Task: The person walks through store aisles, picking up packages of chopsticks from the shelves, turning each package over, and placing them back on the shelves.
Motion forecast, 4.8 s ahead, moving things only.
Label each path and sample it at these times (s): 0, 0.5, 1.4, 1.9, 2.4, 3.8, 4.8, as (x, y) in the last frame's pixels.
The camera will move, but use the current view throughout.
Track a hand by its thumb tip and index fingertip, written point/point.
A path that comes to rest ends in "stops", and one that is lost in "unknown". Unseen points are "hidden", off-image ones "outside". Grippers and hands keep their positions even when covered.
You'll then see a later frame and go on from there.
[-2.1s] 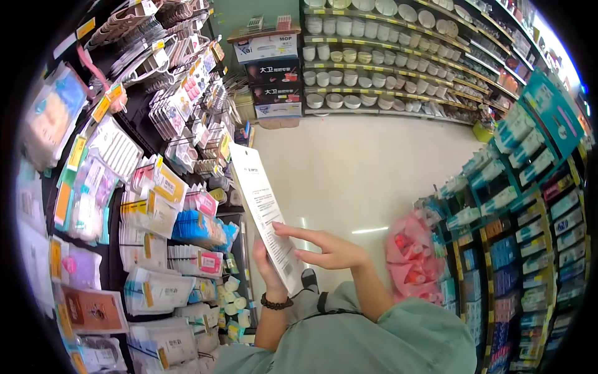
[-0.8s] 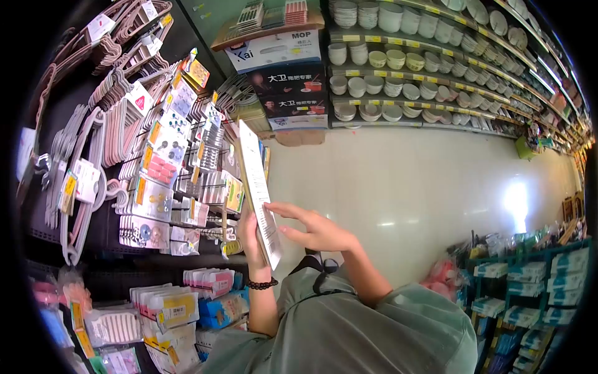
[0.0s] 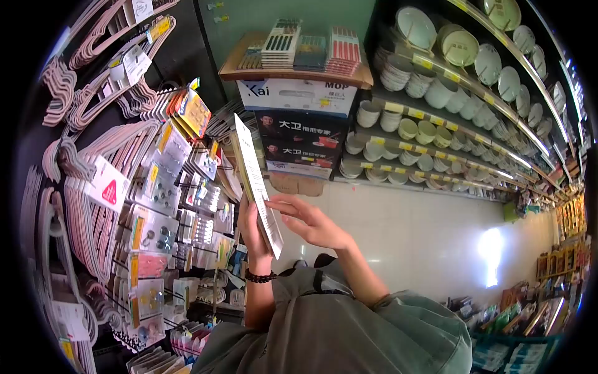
pack of bamboo chopsticks: (256, 185) (252, 110) (248, 49) (256, 44) (258, 44) hidden hidden
left hand: (251, 204)/(257, 187) (253, 117)/(245, 111) (255, 58)/(242, 51) (262, 48)/(255, 45) (261, 51)/(257, 44) (462, 303)/(470, 304) outside
right hand: (284, 219)/(274, 197) (275, 128)/(265, 117) (262, 78)/(254, 73) (261, 72)/(257, 68) (273, 69)/(268, 67) (455, 317)/(462, 314) outside

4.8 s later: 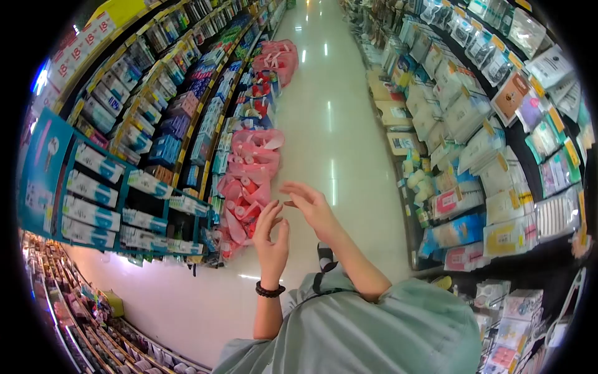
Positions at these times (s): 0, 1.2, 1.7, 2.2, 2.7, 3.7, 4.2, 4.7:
left hand: (283, 222)/(277, 203) (298, 47)/(299, 43) (315, 23)/(314, 20) (321, 13)/(322, 11) outside outside outside outside
right hand: (291, 194)/(284, 183) (304, 41)/(300, 41) (317, 17)/(313, 18) (327, 9)/(323, 10) outside outside outside outside

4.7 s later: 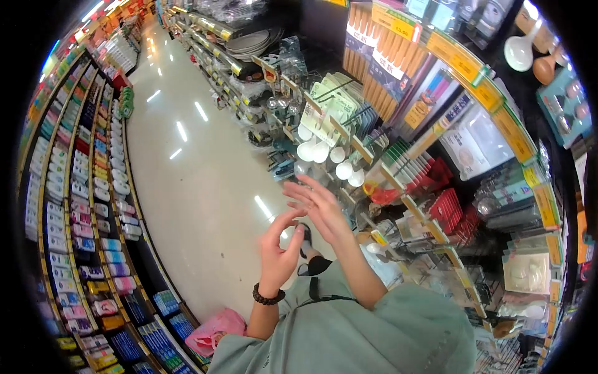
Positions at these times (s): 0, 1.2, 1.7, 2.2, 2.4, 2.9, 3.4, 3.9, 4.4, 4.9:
pack of bamboo chopsticks: (361, 45) (361, 45) (363, 49) (341, 53) (331, 57) (340, 160) (365, 357) outside outside outside
left hand: (300, 228)/(302, 212) (356, 71)/(343, 40) (338, 66)/(325, 33) (309, 72)/(301, 36) (298, 83)/(291, 44) (298, 211)/(319, 157) (330, 342)/(349, 348) outside outside outside
right hand: (310, 188)/(298, 175) (356, 79)/(355, 79) (325, 84)/(334, 87) (298, 91)/(304, 91) (290, 104)/(291, 101) (283, 215)/(282, 220) (319, 364)/outside outside outside outside

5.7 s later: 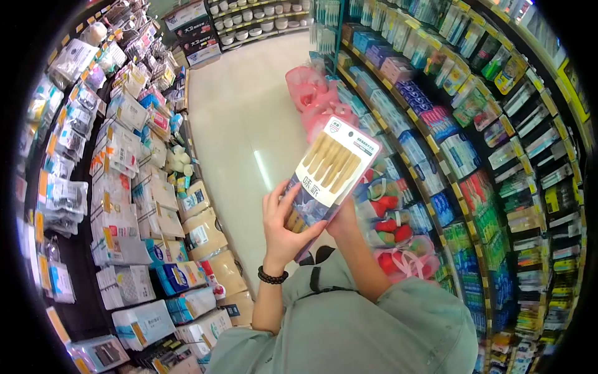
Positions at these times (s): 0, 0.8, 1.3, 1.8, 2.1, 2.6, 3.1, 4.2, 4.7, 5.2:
pack of bamboo chopsticks: (325, 182) (283, 80) (274, 52) (249, 22) (237, 21) (226, 17) (214, 15) (198, 9) (190, 7) (179, 10)
left hand: (322, 223)/(300, 186) (273, 84)/(259, 62) (262, 52)/(251, 39) (238, 23)/(228, 17) (229, 19)/(220, 16) (220, 14)/(213, 11) (211, 11)/(205, 9) (193, 5)/(189, 6) (189, 1)/(185, 3) (180, 4)/(175, 6)
right hand: (336, 179)/(323, 169) (277, 65)/(269, 67) (274, 43)/(269, 46) (249, 18)/(245, 21) (245, 15)/(239, 18) (231, 7)/(225, 7) (222, 6)/(216, 5) (202, 3)/(198, 4) (197, 0)/(194, 1) (184, 4)/(182, 5)

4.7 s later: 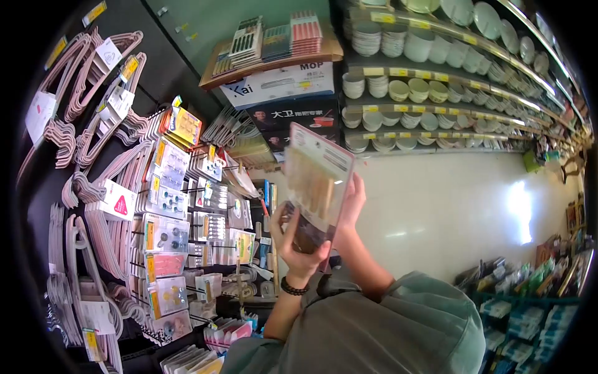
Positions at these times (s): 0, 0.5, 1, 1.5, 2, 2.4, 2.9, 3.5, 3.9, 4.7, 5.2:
pack of bamboo chopsticks: (315, 189) (257, 117) (212, 85) (218, 68) (226, 56) (225, 55) (225, 55) hidden hidden hidden hidden
left hand: (330, 241)/(297, 209) (261, 127)/(238, 118) (218, 82)/(202, 83) (224, 64)/(214, 61) (228, 53)/(224, 50) (217, 47)/(216, 43) (291, 61)/(296, 58) (435, 284)/(452, 281) (436, 366)/(440, 368) outside outside
right hand: (357, 175)/(343, 181) (279, 104)/(271, 113) (221, 104)/(217, 105) (220, 73)/(215, 77) (227, 73)/(222, 76) (251, 83)/(248, 85) (328, 101)/(324, 97) (437, 301)/(445, 287) (422, 371)/(432, 363) outside outside

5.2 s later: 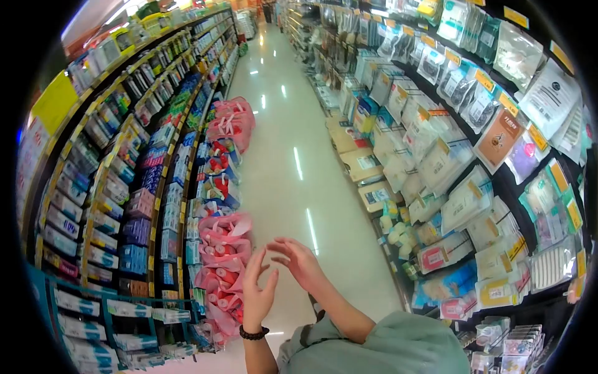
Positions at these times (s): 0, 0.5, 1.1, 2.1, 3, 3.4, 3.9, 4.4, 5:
left hand: (275, 273)/(265, 249) (296, 188)/(290, 169) (271, 106)/(270, 101) (308, 61)/(307, 57) (287, 41)/(287, 40) (285, 39)/(284, 38) (288, 33)/(288, 32) (291, 30)/(291, 30) (292, 26)/(293, 25)
right hand: (289, 242)/(276, 241) (307, 170)/(297, 167) (286, 103)/(279, 104) (321, 55)/(315, 58) (294, 43)/(291, 45) (292, 41)/(288, 43) (294, 34)/(292, 35) (297, 31)/(296, 32) (297, 29)/(296, 29)

